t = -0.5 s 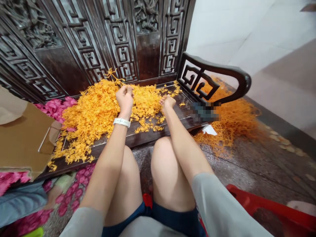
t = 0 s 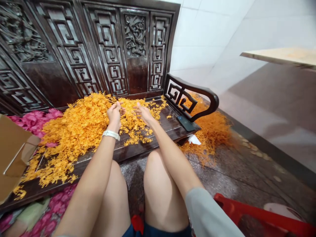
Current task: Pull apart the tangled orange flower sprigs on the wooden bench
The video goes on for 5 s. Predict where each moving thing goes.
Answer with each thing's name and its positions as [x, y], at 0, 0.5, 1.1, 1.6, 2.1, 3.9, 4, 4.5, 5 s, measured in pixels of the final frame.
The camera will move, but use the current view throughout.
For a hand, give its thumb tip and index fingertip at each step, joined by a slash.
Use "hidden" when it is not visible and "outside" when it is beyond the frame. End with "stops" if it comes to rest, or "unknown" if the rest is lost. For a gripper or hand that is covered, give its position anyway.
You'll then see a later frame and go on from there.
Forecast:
orange flower sprig: [117, 102] [112, 104] [109, 107] [115, 109] [125, 108] [117, 96] [116, 96] [122, 103] hidden
left hand: [120, 99]/[123, 103] [114, 102]/[116, 105] [106, 103]/[110, 108] [111, 103]/[115, 106] [126, 104]/[124, 106] [115, 104]/[112, 95] [116, 104]/[113, 95] [120, 104]/[121, 101] unknown
right hand: [135, 103]/[134, 109] [132, 110]/[134, 108] [134, 112]/[131, 114] [127, 115]/[127, 110] [126, 109]/[130, 114] [137, 108]/[141, 105] [136, 107]/[139, 106] [125, 111]/[130, 113] [128, 126]/[127, 123]

